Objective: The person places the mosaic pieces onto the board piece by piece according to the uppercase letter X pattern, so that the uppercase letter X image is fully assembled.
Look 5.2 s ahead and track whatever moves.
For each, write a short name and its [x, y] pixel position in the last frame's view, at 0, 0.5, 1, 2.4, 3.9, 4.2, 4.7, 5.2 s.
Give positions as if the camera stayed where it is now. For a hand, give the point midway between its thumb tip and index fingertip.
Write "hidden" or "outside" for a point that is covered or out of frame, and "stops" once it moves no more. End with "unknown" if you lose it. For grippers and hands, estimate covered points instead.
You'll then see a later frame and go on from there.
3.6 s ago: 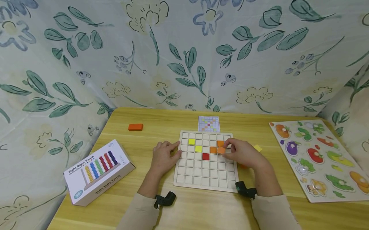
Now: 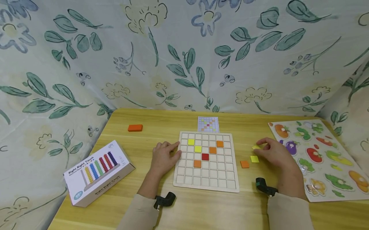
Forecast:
yellow square mosaic tile: [256, 148] [257, 148] [251, 148] [215, 160] [214, 165] stops
right hand: [259, 149] [261, 151] [256, 150] [220, 163] [236, 159] [244, 162] [250, 166] [248, 166]

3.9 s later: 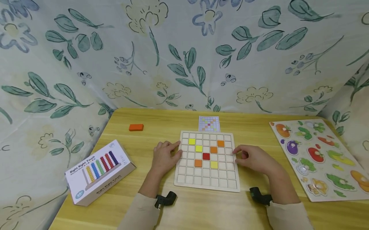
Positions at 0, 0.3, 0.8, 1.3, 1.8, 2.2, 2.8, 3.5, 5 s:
orange square mosaic tile: [245, 163] [245, 163] [246, 163] [244, 162] [236, 163] [226, 166] [209, 170] [190, 172] [190, 171]
right hand: [237, 159] [245, 162] [250, 165] [249, 166] [240, 167] [232, 170] [214, 174] [196, 175] [237, 161]

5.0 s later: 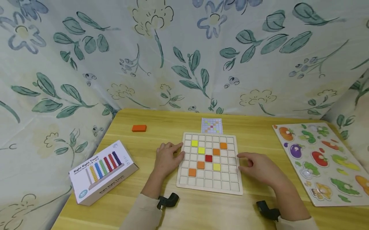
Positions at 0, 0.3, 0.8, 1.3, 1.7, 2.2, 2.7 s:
yellow square mosaic tile: [258, 161] [258, 161] [258, 162] [253, 161] [241, 167] [227, 176] [226, 176]
right hand: [240, 163] [257, 162] [264, 163] [257, 164] [245, 170] [232, 180] [231, 180]

